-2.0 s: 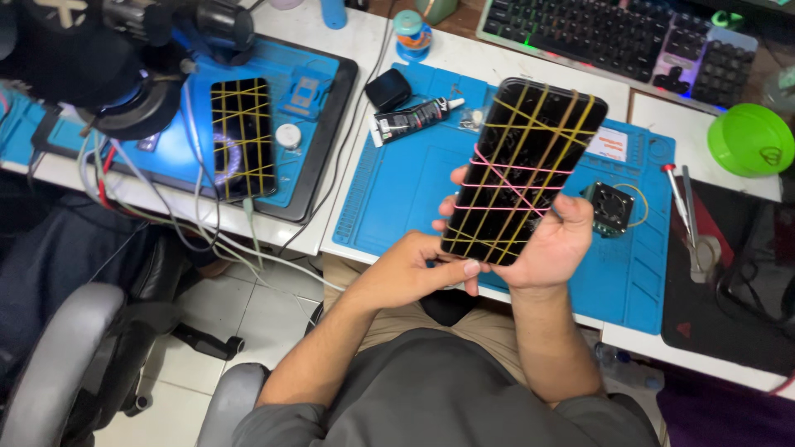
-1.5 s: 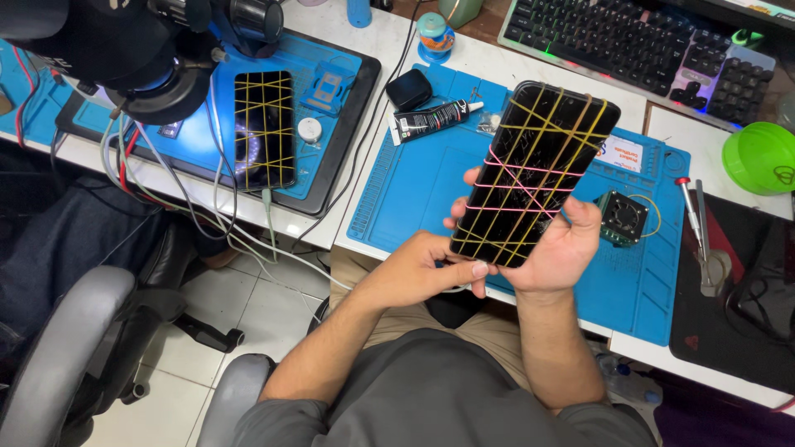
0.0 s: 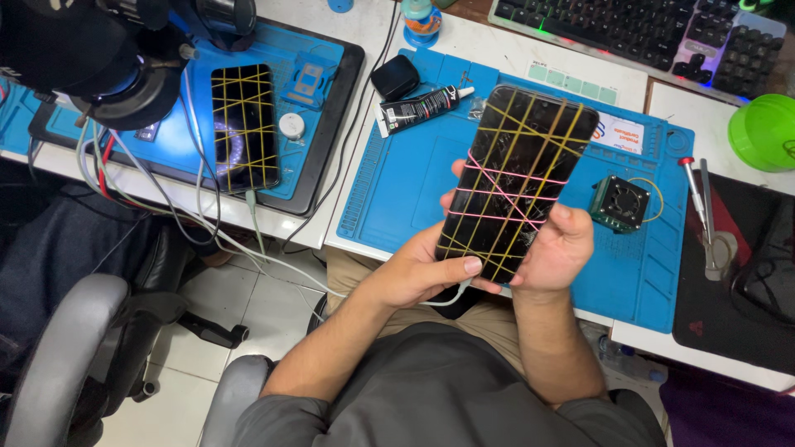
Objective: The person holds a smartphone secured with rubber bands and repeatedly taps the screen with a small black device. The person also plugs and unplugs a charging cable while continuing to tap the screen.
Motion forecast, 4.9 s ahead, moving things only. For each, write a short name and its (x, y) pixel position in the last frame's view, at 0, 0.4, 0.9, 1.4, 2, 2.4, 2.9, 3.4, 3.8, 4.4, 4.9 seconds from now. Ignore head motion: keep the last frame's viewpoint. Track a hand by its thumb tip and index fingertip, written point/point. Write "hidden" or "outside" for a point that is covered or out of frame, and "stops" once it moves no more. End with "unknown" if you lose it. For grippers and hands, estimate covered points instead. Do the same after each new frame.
black smartphone with yellow and pink rubber bands: (515, 184) (521, 190) (520, 191) (520, 192) (508, 190) (502, 185) (518, 177) (528, 194) (484, 202) (481, 197) (481, 195)
small black and green fan device: (620, 204) (620, 204) (620, 204) (620, 204) (620, 204) (620, 204) (620, 204) (620, 204) (613, 204) (612, 174) (560, 185)
white charging cable: (335, 293) (343, 293) (345, 293) (344, 295) (330, 302) (334, 299) (357, 281) (342, 288) (327, 292) (334, 288) (340, 287)
left hand: (472, 262)/(497, 233) (477, 267)/(496, 247) (478, 269)/(497, 248) (477, 271)/(497, 248) (428, 214)/(492, 212) (482, 272)/(469, 184) (484, 241)/(455, 172) (468, 210)/(482, 199) (455, 171)/(515, 181) (449, 170)/(505, 177) (450, 171)/(505, 181)
right hand: (562, 205)/(485, 147) (569, 210)/(481, 154) (571, 214)/(483, 163) (568, 214)/(480, 159) (555, 210)/(481, 153) (537, 226)/(555, 145) (542, 200)/(553, 149) (552, 210)/(559, 157) (589, 220)/(615, 170) (597, 214)/(600, 147) (543, 230)/(560, 139)

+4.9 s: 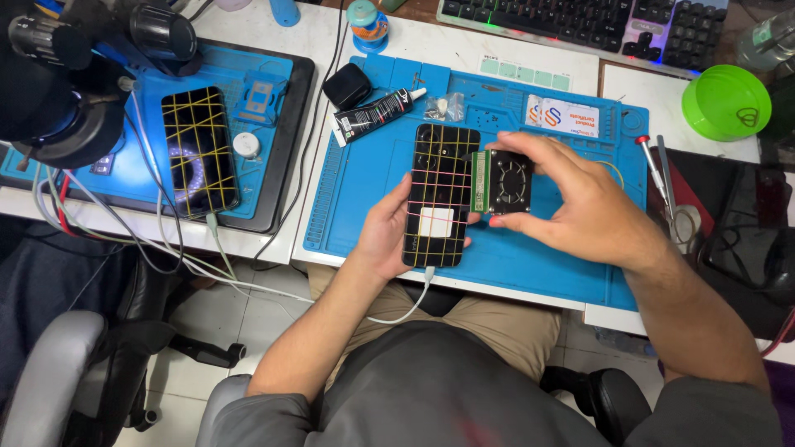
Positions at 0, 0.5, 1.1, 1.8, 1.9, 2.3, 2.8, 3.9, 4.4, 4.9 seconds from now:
black smartphone with yellow and pink rubber bands: (441, 195) (441, 192) (434, 214) (434, 199) (436, 196) (435, 185) (436, 197) (432, 199) (411, 189) (414, 168)
small black and green fan device: (502, 181) (448, 265) (445, 165) (437, 142) (448, 119) (414, 249) (447, 127) (463, 98) (481, 183) (398, 238)
left hand: (407, 174)/(463, 179) (408, 175)/(459, 176) (413, 180)/(450, 177) (405, 179)/(443, 180) (408, 180)/(445, 175) (404, 178)/(447, 191) (405, 181)/(447, 182) (398, 173)/(454, 171) (370, 166)/(430, 158) (384, 174)/(419, 174)
right hand: (496, 226)/(501, 135) (457, 299)/(430, 237) (434, 219)/(411, 187) (431, 193)/(412, 157) (438, 170)/(421, 131) (419, 287)/(388, 270) (437, 175)/(413, 152) (458, 141)/(441, 118) (480, 221)/(461, 207) (417, 274)/(387, 264)

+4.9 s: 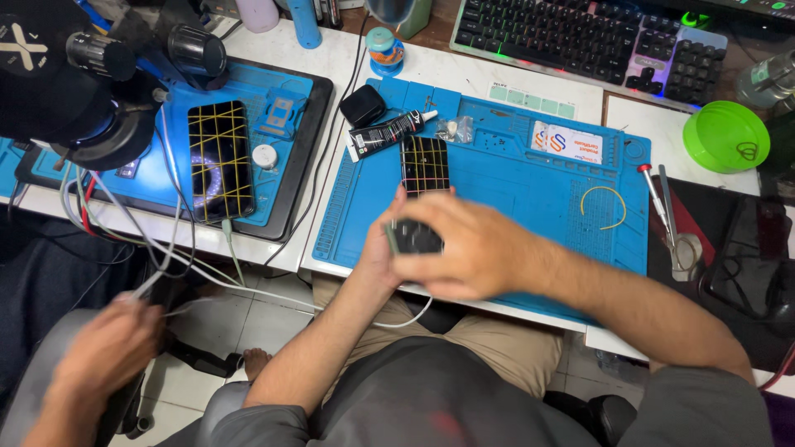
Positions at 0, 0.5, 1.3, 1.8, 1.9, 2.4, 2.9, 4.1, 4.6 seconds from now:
black smartphone with yellow and pink rubber bands: (426, 184) (429, 211) (434, 210) (431, 208) (433, 204) (421, 205) (434, 195) (441, 212) (441, 204)
small black and green fan device: (415, 242) (439, 149) (493, 132) (418, 269) (418, 262) (445, 213) (444, 232) (465, 136) (418, 277)
left hand: (398, 188)/(431, 190) (400, 191)/(443, 189) (400, 188)/(454, 187) (402, 192)/(444, 188) (404, 193)/(444, 188) (405, 193)/(441, 193) (408, 192)/(446, 200) (416, 198)/(450, 188) (409, 194)/(453, 196)
right hand: (429, 281)/(402, 268) (434, 192)/(416, 174) (479, 173)/(469, 149) (433, 309)/(404, 299) (430, 304)/(405, 293) (447, 258)/(424, 234) (448, 276)/(424, 255) (457, 174)/(440, 136) (425, 316)/(393, 291)

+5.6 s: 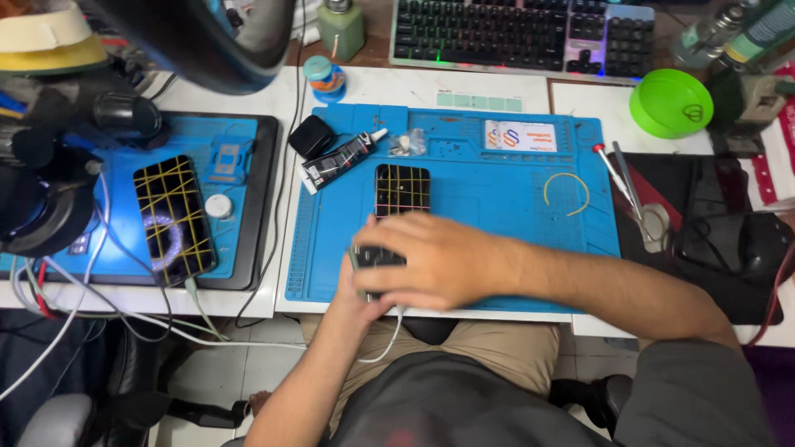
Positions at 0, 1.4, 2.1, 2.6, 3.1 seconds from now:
black smartphone with yellow and pink rubber bands: (402, 205) (414, 234) (433, 240) (419, 221) (423, 235)
small black and green fan device: (378, 262) (445, 205) (471, 160) (450, 251) (535, 196)
left hand: (369, 223)/(408, 219) (392, 209)/(431, 209) (410, 220)/(450, 217) (403, 215)/(437, 214) (393, 213)/(442, 208)
right hand: (390, 302)/(364, 280) (442, 251)/(420, 228) (460, 206)/(444, 181) (456, 294)/(434, 278) (520, 218)/(507, 196)

